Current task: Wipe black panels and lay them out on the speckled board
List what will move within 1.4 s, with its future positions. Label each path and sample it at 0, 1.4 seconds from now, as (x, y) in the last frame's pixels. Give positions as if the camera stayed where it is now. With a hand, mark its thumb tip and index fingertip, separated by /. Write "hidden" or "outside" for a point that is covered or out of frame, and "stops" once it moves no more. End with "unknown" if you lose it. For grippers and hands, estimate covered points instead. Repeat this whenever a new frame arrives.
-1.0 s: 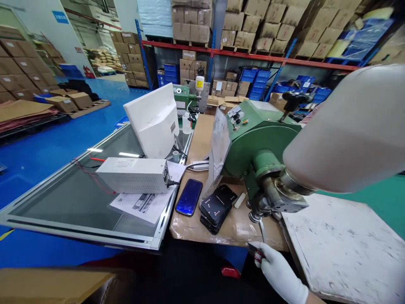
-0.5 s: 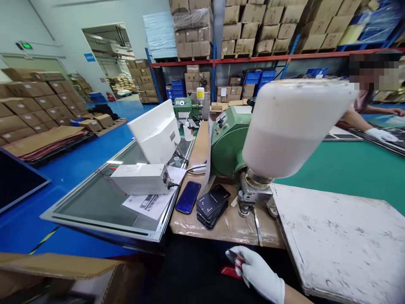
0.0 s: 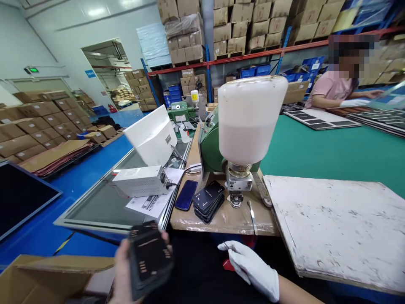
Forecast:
red-handled thread snips: (230, 248) (242, 213)
stack of black panels: (151, 258) (228, 258)
left hand: (153, 237)/(164, 229) (236, 262)/(227, 234)
right hand: (227, 249)/(220, 249) (242, 223)/(238, 209)

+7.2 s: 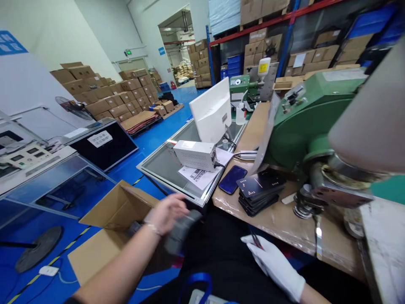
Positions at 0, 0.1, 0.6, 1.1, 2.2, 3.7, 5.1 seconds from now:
red-handled thread snips: (257, 242) (254, 239) (259, 236) (288, 237) (295, 236) (286, 235) hidden
stack of black panels: hidden (229, 256) (227, 250) (242, 228) (282, 242) (276, 246) (280, 253)
right hand: (248, 244)/(243, 241) (247, 242)/(240, 236) (253, 240)/(245, 235) (278, 237)/(269, 233) (299, 246)/(296, 226) (292, 246)/(288, 225) (299, 245)/(290, 227)

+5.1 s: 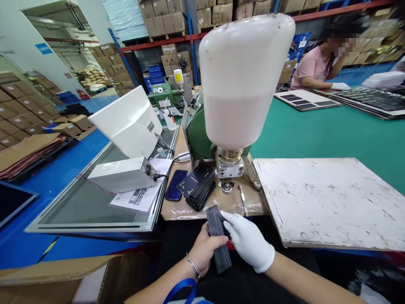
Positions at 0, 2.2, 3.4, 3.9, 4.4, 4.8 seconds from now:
red-handled thread snips: hidden outside hidden hidden hidden (227, 192)
stack of black panels: (218, 239) (236, 231) (199, 177) (196, 176) stops
left hand: (226, 238)/(221, 223) (246, 246)/(243, 223) (198, 170)/(192, 163) unknown
right hand: (228, 223)/(220, 211) outside unknown

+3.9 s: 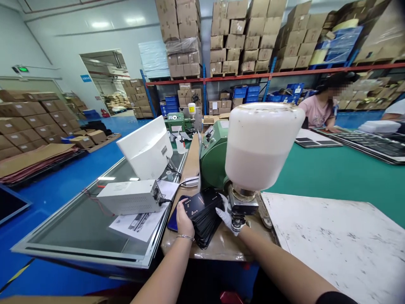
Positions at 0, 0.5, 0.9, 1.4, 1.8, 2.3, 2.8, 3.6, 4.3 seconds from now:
metal tweezers with a wad at the tip: (256, 241) (256, 241) (251, 234) (256, 232) (253, 256) (238, 226) (237, 257) (235, 250) (239, 234)

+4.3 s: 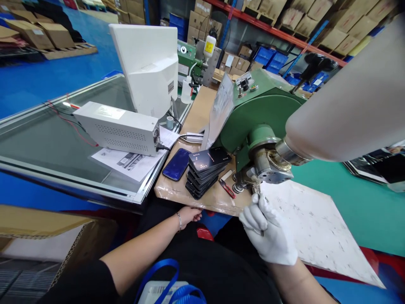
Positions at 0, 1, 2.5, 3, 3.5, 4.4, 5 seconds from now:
right hand: (261, 197)/(255, 204) (264, 199)/(258, 195) (256, 201)/(252, 206) unknown

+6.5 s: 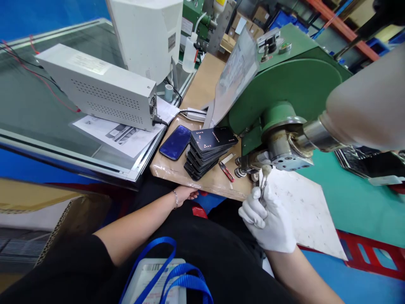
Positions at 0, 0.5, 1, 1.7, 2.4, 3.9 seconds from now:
right hand: (269, 185)/(258, 197) (268, 178)/(262, 190) (268, 194)/(261, 208) (265, 187)/(259, 191) unknown

